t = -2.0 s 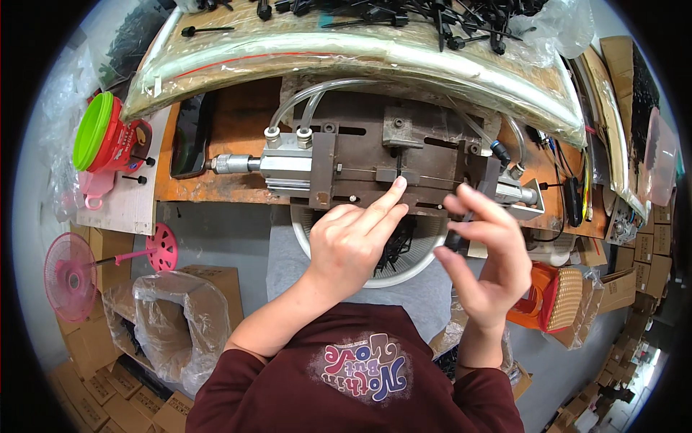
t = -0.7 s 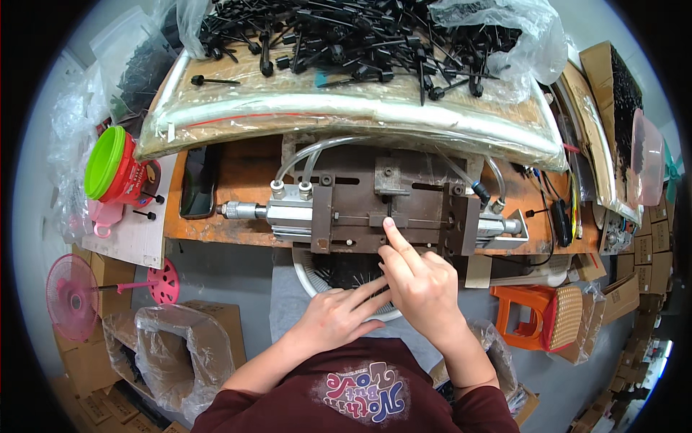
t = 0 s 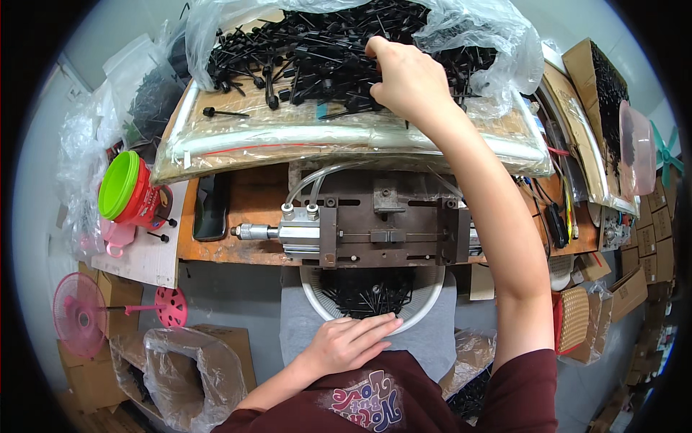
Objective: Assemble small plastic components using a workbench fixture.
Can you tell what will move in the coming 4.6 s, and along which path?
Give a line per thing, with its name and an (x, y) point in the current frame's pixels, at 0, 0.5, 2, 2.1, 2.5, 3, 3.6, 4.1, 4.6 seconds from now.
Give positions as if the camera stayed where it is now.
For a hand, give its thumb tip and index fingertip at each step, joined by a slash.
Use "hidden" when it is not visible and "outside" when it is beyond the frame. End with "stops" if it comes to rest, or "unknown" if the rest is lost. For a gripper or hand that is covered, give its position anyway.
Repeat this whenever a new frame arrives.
handful of black plastic pins: hidden (407, 41) (441, 282) (439, 282) (436, 276) (439, 272) (462, 281) (446, 288) hidden
black plastic pin with knob head: hidden hidden hidden hidden hidden (398, 258) (387, 229) (388, 232) hidden
left hand: (386, 343)/(396, 322) (389, 347)/(397, 324) (386, 279)/(388, 265) (386, 279)/(388, 265) (402, 308)/(407, 279) (390, 302)/(398, 285) (384, 280)/(388, 265) (392, 297)/(396, 275) (379, 289)/(386, 272)
right hand: (383, 84)/(375, 56) (401, 63)/(413, 59) (436, 274)/(433, 255) (435, 274)/(432, 256) (429, 280)/(427, 267) (425, 280)/(426, 259) (440, 276)/(450, 264) (430, 291)/(432, 280) (436, 272)/(445, 263)

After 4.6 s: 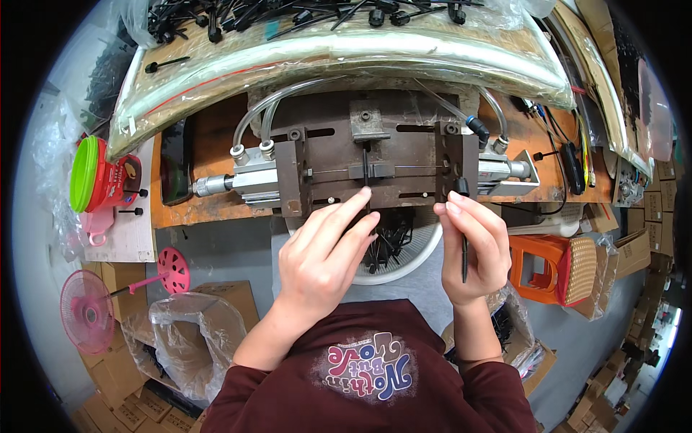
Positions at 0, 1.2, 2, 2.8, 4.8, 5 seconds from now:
black plastic pin with knob head: (464, 229) hidden hidden (414, 267) (399, 247) (396, 249)
left hand: (366, 237)/(371, 217) (380, 264)/(392, 233) (401, 278)/(415, 263) (392, 306)/(403, 289) (379, 293)/(385, 273) (383, 294)/(386, 273)
right hand: (435, 215)/(446, 205) (405, 215)/(391, 216) (436, 199)/(416, 206) (441, 206)/(424, 209) (425, 210)/(387, 214) (400, 231)/(388, 232)

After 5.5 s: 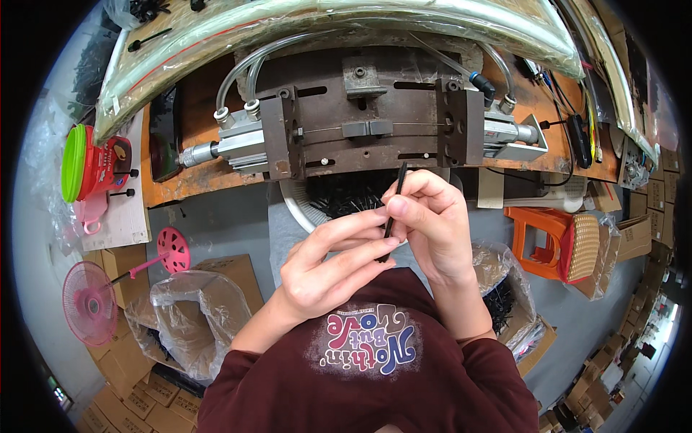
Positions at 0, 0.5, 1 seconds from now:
black plastic pin with knob head: (393, 212) (389, 214) (367, 124)
left hand: (384, 260)/(388, 237) (379, 269)/(382, 242) (374, 192)/(371, 172)

